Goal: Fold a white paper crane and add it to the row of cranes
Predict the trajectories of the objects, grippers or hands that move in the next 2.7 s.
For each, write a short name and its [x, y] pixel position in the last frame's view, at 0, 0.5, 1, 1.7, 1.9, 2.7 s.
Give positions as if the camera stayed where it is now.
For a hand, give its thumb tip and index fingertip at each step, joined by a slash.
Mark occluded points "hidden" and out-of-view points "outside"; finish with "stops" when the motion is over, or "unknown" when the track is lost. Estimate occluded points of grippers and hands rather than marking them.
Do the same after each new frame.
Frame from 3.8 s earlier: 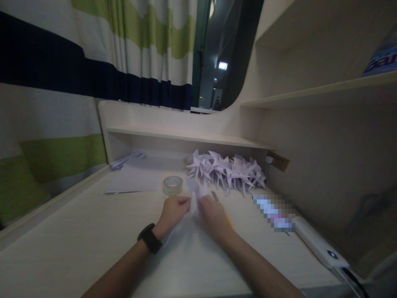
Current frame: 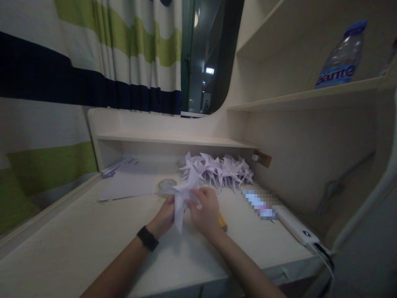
white folded paper pinwheel: [182, 195] [185, 198] [187, 197] [194, 200] [194, 200] [188, 198]
right hand: [189, 200]/[191, 194] [191, 199]/[189, 199] [193, 198]/[192, 198] [195, 202]/[195, 201] [195, 200]/[195, 200] [201, 198]/[196, 197]

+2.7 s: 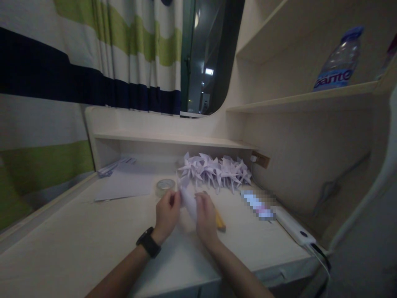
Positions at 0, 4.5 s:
white folded paper pinwheel: [187, 199] [182, 193]
right hand: [201, 199]/[195, 197] [189, 198]/[187, 201]

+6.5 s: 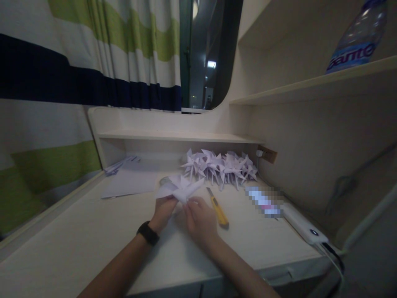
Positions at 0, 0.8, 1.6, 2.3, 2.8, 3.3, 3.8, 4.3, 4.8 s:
white folded paper pinwheel: [182, 191] [184, 193] [179, 191] [182, 192] [185, 193] [197, 192] [205, 184] [197, 193] [192, 198]
thin white rolled paper stick: [166, 220] [166, 220] [166, 220] [166, 220] [166, 220] [166, 220] [171, 212] [178, 203] [177, 203]
left hand: [182, 196]/[179, 200] [188, 201]/[184, 207] [186, 198]/[184, 195] [187, 198]/[186, 199] [186, 195]/[188, 193] [179, 187]/[181, 191] [177, 208]/[178, 213] [185, 190]/[187, 188] [189, 193]/[192, 189]
right hand: [187, 207]/[185, 207] [196, 192]/[193, 191] [192, 206]/[192, 197] [193, 200]/[189, 197] [196, 201]/[190, 196] [203, 189]/[199, 189] [208, 185]/[205, 182] [203, 190]/[200, 189] [198, 195]/[196, 196]

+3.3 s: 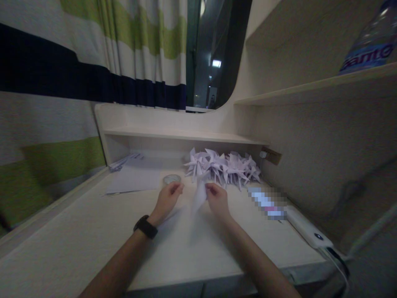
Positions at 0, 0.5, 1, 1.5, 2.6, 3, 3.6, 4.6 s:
white folded paper pinwheel: [200, 191] [208, 184] [201, 192] [196, 197] [194, 197] [197, 198] [197, 206] [196, 213]
thin white rolled paper stick: [169, 217] [175, 210] [182, 202] [181, 201] [180, 199] [183, 195] [184, 199] [182, 201]
left hand: [183, 186]/[184, 190] [180, 207]/[180, 211] [189, 189]/[191, 187] [193, 192]/[196, 188] [191, 192]/[193, 192] [190, 196]/[195, 196] [195, 199]/[198, 201] [194, 203]/[195, 205]
right hand: [206, 188]/[202, 188] [212, 185]/[208, 181] [207, 189]/[204, 189] [202, 194]/[199, 195] [200, 198]/[199, 199] [199, 200]/[200, 184] [203, 210]/[196, 199] [205, 213]/[198, 204]

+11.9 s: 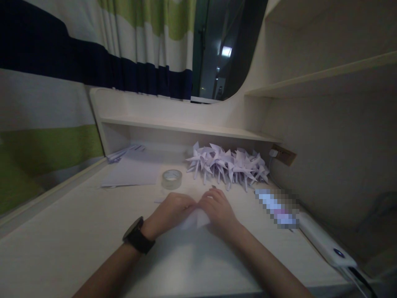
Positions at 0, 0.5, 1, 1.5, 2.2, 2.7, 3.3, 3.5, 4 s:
white folded paper pinwheel: [196, 216] [197, 216] [198, 199] [207, 200] stops
left hand: [195, 206]/[194, 211] [196, 208]/[190, 217] [192, 194]/[196, 194] [199, 201]/[203, 197] [199, 204]/[203, 200] [199, 203]/[203, 200] [200, 202]/[203, 200] [200, 203]/[204, 202] [201, 202]/[206, 199]
right hand: [202, 214]/[197, 207] [204, 212]/[196, 210] [205, 205]/[205, 194] [209, 203]/[204, 200] [206, 206]/[203, 203] [206, 205]/[202, 206] stops

